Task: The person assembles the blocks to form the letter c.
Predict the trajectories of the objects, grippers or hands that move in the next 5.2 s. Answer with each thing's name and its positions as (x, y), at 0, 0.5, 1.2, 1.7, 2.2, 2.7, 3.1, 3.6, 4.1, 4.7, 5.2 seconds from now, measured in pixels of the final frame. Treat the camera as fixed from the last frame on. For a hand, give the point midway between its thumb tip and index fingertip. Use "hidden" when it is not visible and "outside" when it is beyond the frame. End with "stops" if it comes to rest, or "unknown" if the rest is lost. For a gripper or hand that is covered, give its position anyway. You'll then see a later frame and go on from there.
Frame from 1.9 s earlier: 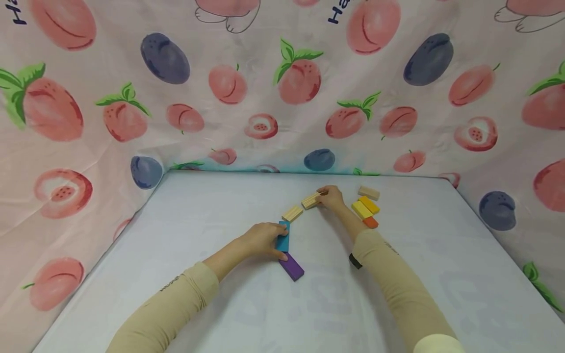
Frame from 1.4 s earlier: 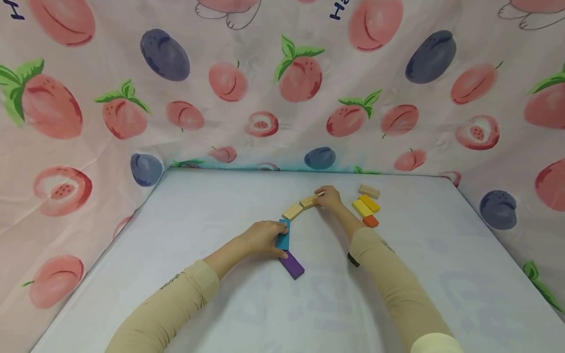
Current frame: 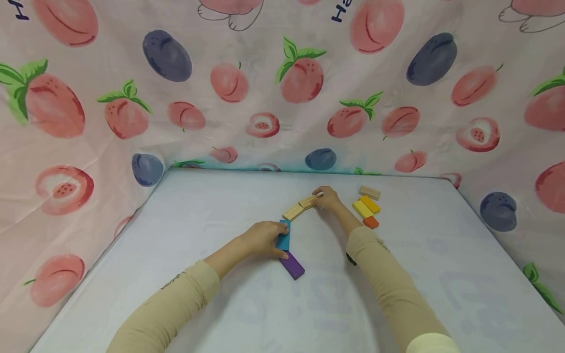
right hand: (313, 198) (303, 197) (293, 212) (290, 213) (292, 206) (307, 202) (305, 200) (304, 199) (304, 200) (304, 201) (309, 196)

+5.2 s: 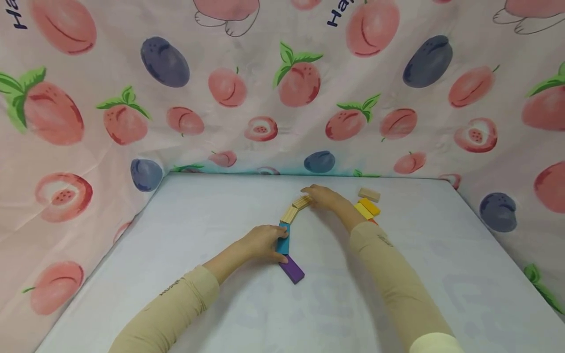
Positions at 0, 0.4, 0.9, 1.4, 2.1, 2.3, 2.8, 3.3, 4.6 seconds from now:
right hand: (308, 198) (318, 199) (341, 199) (358, 203) (364, 209) (365, 211) (363, 206) (367, 205) (361, 212)

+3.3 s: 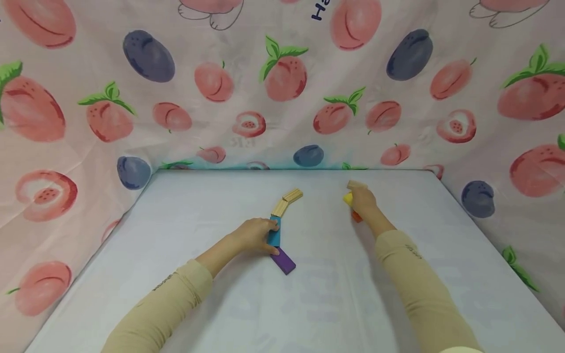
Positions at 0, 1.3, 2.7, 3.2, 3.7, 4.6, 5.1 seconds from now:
light yellow block: (349, 199) (342, 202) (332, 219) (325, 239) (318, 259) (314, 271) (309, 272)
right hand: (355, 198) (350, 204) (337, 224) (331, 243) (323, 261) (318, 273) (313, 274)

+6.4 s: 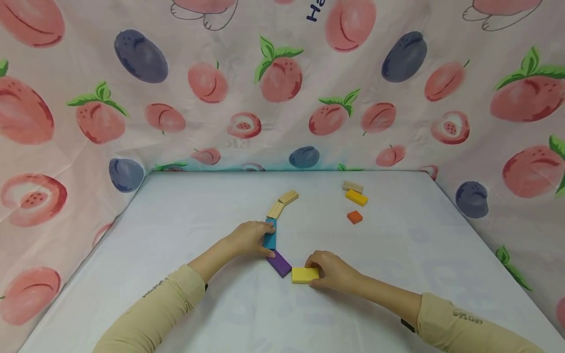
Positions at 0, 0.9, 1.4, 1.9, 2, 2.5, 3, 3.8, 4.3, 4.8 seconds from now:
left hand: (277, 242) (276, 242) (277, 241) (277, 238) (277, 237) (277, 237) (277, 233) (287, 249) (276, 243) (275, 238)
right hand: (309, 276) (307, 276) (309, 271) (317, 258) (319, 253) (332, 229) (345, 213) (356, 203) (360, 194) (359, 189)

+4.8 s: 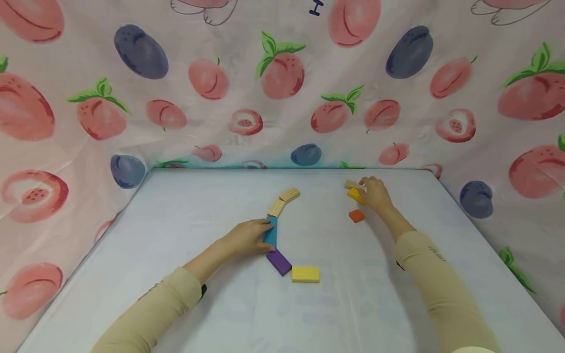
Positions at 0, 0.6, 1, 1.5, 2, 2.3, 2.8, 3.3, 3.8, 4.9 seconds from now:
grayish wooden block: (353, 185) (353, 184) (352, 184) (351, 184) (351, 185) (350, 185) (350, 181) (342, 179) (336, 180) (315, 184)
right hand: (361, 187) (359, 184) (358, 181) (357, 181) (351, 182) (354, 187) (355, 182) (344, 178) (336, 179) (314, 183)

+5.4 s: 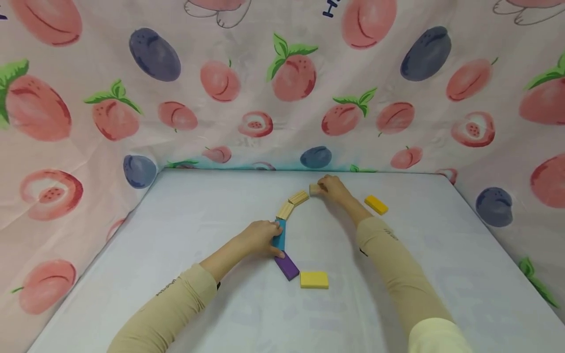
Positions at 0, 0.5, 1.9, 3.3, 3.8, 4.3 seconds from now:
right hand: (316, 188) (315, 189) (317, 188) (315, 230) (321, 282) (319, 283)

